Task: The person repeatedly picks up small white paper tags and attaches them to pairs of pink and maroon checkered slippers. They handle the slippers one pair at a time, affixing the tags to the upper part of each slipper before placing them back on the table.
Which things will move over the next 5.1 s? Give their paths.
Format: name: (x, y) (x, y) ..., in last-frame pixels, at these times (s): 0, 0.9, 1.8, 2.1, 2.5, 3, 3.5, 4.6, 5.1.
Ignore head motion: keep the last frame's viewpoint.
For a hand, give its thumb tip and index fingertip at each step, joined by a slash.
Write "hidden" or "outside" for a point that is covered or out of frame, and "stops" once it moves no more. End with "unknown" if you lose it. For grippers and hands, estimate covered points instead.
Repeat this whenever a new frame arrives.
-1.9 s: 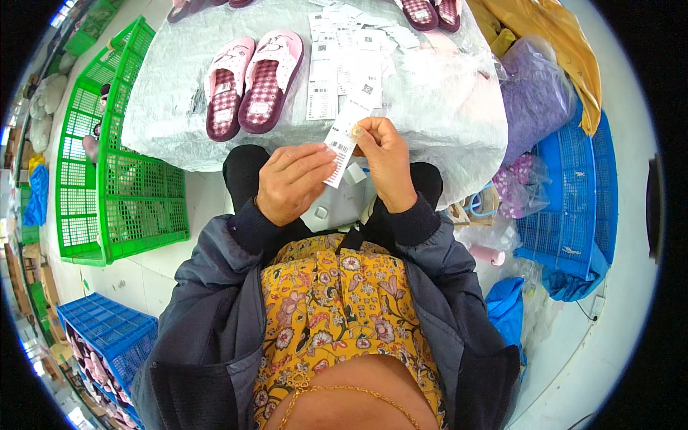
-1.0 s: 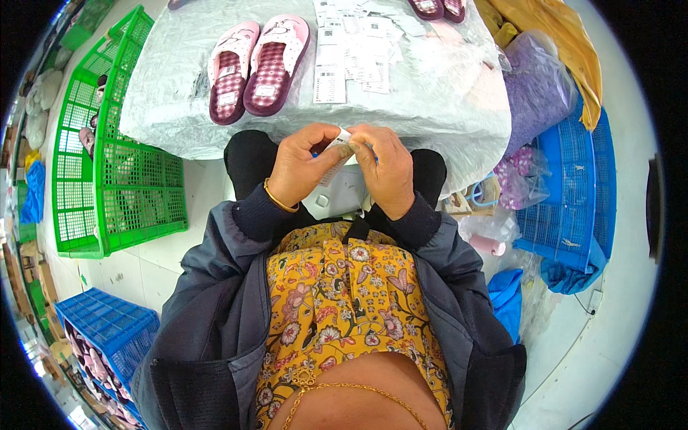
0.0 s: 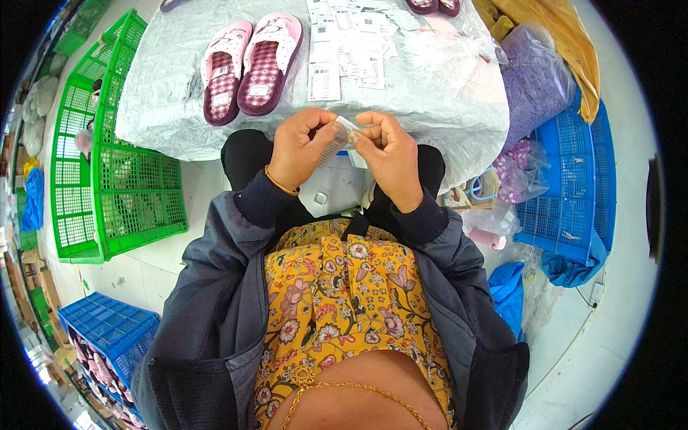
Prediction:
long white barcode tag: (338, 141) (350, 169) (376, 171) (379, 162) (372, 158) (382, 166) (382, 165) (380, 144) (385, 161)
white paper tag: hidden hidden hidden hidden hidden (410, 23) (389, 26) (401, 102) (396, 107)
left hand: (333, 127)/(335, 126) (333, 148)/(333, 150) (376, 59)/(381, 45) (378, 63)/(380, 51) (381, 57)/(380, 46) (406, 29)/(411, 17) (391, 8)/(389, 3) (392, 94)/(390, 80) (389, 99)/(394, 100)
right hand: (354, 137)/(359, 123) (343, 157)/(346, 152) (384, 142)/(386, 134) (388, 143)/(388, 137) (391, 144)/(392, 138) (394, 144)/(394, 135) (395, 145)/(396, 136) (405, 109)/(412, 93) (407, 122)/(406, 113)

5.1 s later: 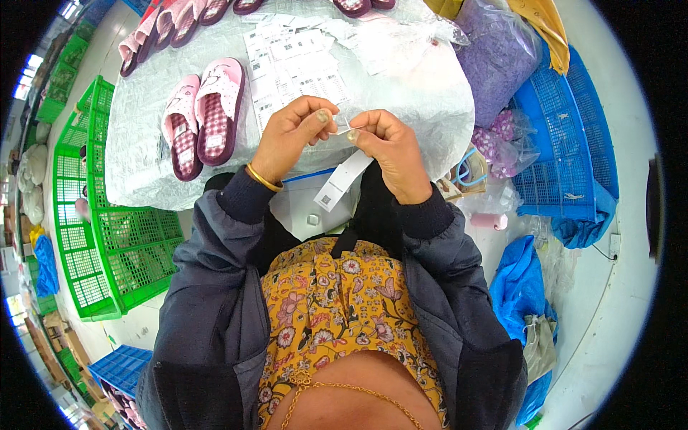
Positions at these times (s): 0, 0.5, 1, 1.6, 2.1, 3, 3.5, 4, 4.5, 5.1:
pair of pink and maroon checkered slippers: (203, 117) (203, 117) (203, 117) (203, 117) (203, 117) (203, 117) (203, 117) (203, 117) (213, 118) (239, 115)
long white barcode tag: (342, 181) (335, 190) (322, 176) (354, 177) (356, 177) (330, 164) (338, 183) (310, 202) (272, 234) (213, 192)
white paper tag: (340, 125) (332, 143) (338, 147) (343, 144) (341, 143) (339, 137) (335, 145) (310, 175) (288, 192) (236, 190)
small white printed tag: hidden hidden (285, 13) (289, 26) (286, 25) (334, 96) (334, 111) (314, 155) (274, 200) hidden
left hand: (330, 119)/(337, 118) (328, 130)/(327, 131) (309, 65)/(307, 62) (286, 46)/(281, 36) (283, 42)/(273, 35) (321, 94)/(318, 77) (328, 115)/(329, 107) (316, 142)/(315, 138) (184, 114)/(203, 97) (216, 114)/(224, 101)
right hand: (354, 136)/(352, 128) (342, 160)/(345, 149) (348, 150)/(346, 147) (359, 144)/(360, 143) (361, 149)/(361, 148) (339, 113)/(349, 91) (337, 127)/(342, 114) (335, 152)/(338, 141) (316, 197)/(322, 189) (228, 121)/(234, 118)

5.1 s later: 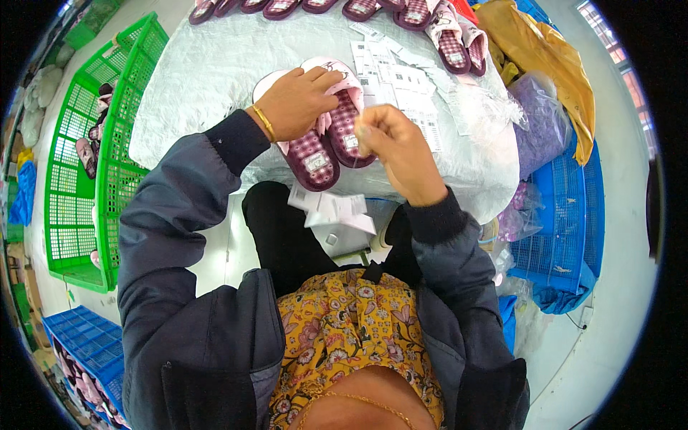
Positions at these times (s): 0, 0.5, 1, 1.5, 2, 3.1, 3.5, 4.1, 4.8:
long white barcode tag: (312, 200) (343, 189) (341, 189) (341, 191) (342, 190) hidden hidden hidden (327, 194)
pale pink paper tag: (360, 224) hidden hidden hidden hidden hidden hidden hidden (367, 198)
left hand: (314, 113)/(327, 103) (322, 109)/(318, 105) (315, 110)/(321, 108) (317, 110)/(323, 108) (318, 102)/(328, 95) (297, 127)/(309, 116) (297, 127)/(309, 120) (301, 113)/(304, 108) (298, 111)/(293, 109)
right hand: (361, 134)/(362, 133) (341, 127)/(343, 126) (334, 136)/(342, 123) (330, 130)/(339, 120) (328, 118)/(335, 112) (325, 138)/(326, 121) (326, 133)/(327, 122) (332, 133)/(341, 122) (360, 187)/(358, 174)

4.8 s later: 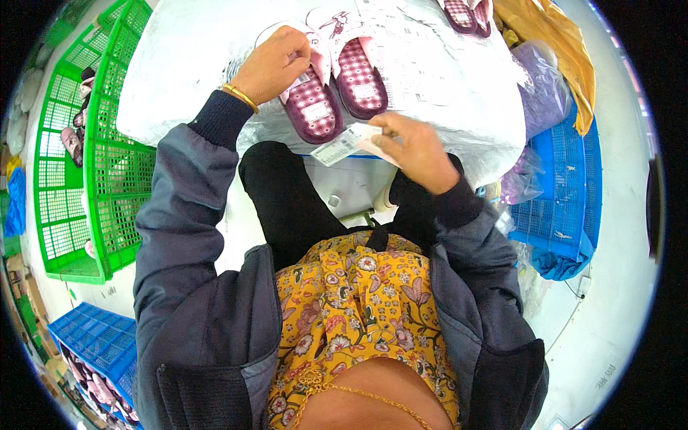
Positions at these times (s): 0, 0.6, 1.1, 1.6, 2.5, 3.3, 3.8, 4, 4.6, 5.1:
long white barcode tag: (339, 146) (333, 100) (327, 98) (327, 103) (332, 108) (327, 113) (327, 98) (322, 104) hidden hidden
pale pink paper tag: (382, 150) (385, 105) (376, 112) (364, 104) (368, 109) (370, 116) (370, 99) (369, 108) hidden hidden
left hand: (305, 60)/(300, 59) (315, 42)/(314, 39) (330, 49)/(330, 51) (341, 61)/(340, 63) (349, 80)/(350, 74) (345, 90)/(345, 86) (266, 52)/(262, 50) (253, 57)/(249, 55) (257, 49)/(249, 39) outside
right hand: (374, 139)/(372, 125) (382, 92)/(379, 78) (363, 96)/(363, 88) (362, 91)/(363, 84) (366, 84)/(370, 68) (355, 95)/(358, 83) (346, 68)/(353, 49) (319, 65)/(328, 39) unknown

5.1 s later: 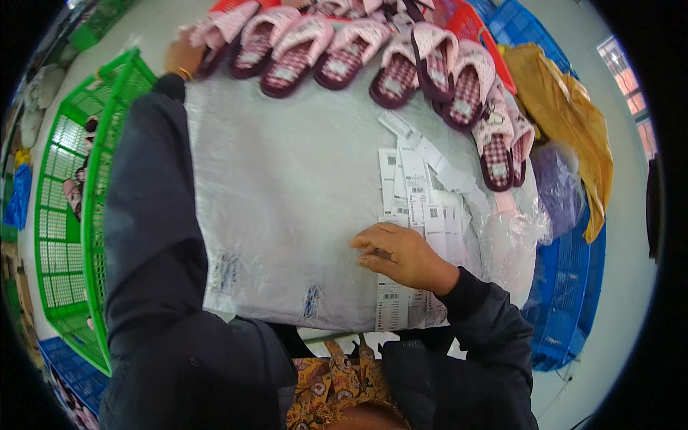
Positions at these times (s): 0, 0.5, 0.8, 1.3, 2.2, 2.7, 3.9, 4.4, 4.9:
pair of pink and maroon checkered slippers: (218, 34) (197, 56) (182, 125) (260, 236) (268, 260) stops
pale pink paper tag: hidden hidden hidden hidden hidden hidden (502, 249) (493, 255) (491, 319)
left hand: (201, 45)/(199, 38) (185, 33)/(180, 34) (148, 114)/(147, 108) (242, 235)/(231, 218) (422, 270)/(424, 239) (425, 270)/(427, 238) (513, 236)/(512, 237) (504, 242)/(496, 247) (489, 308)/(488, 312)
right hand: (363, 262)/(357, 245) (362, 265)/(354, 244) (360, 276)/(356, 254) outside (448, 233)/(455, 222) (479, 243)/(485, 233) (488, 287)/(487, 282) (454, 387)/(459, 385) (490, 346)/(490, 329)

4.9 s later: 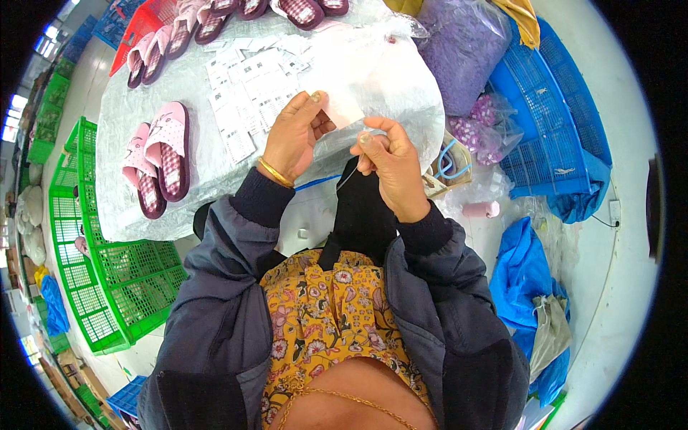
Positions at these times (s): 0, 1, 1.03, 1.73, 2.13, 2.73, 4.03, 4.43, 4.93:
pale pink paper tag: (341, 106) (346, 123) (346, 123) (308, 216) (298, 214) (292, 208) hidden hidden hidden
thin tag fastener string: (350, 172) (351, 185) (351, 184) (351, 223) (336, 221) (303, 176) hidden hidden hidden
long white barcode tag: (231, 127) (231, 127) (231, 127) (231, 127) (231, 127) (231, 127) (262, 170) (263, 179) (271, 202)
left hand: (319, 94)/(327, 101) (321, 120)/(335, 124) (319, 118)/(337, 123) (323, 202)/(330, 199) (307, 192)/(310, 189) (265, 173)/(256, 155) (258, 192)/(261, 188) (262, 197)/(263, 191) (267, 191)/(268, 185)
right hand: (364, 134)/(365, 124) (365, 142)/(368, 143) (365, 143)/(369, 143) (337, 201)/(344, 195) (335, 201)/(336, 180) (304, 177)/(305, 173) (268, 179)/(273, 176) (271, 192)/(266, 172) (280, 189)/(281, 181)

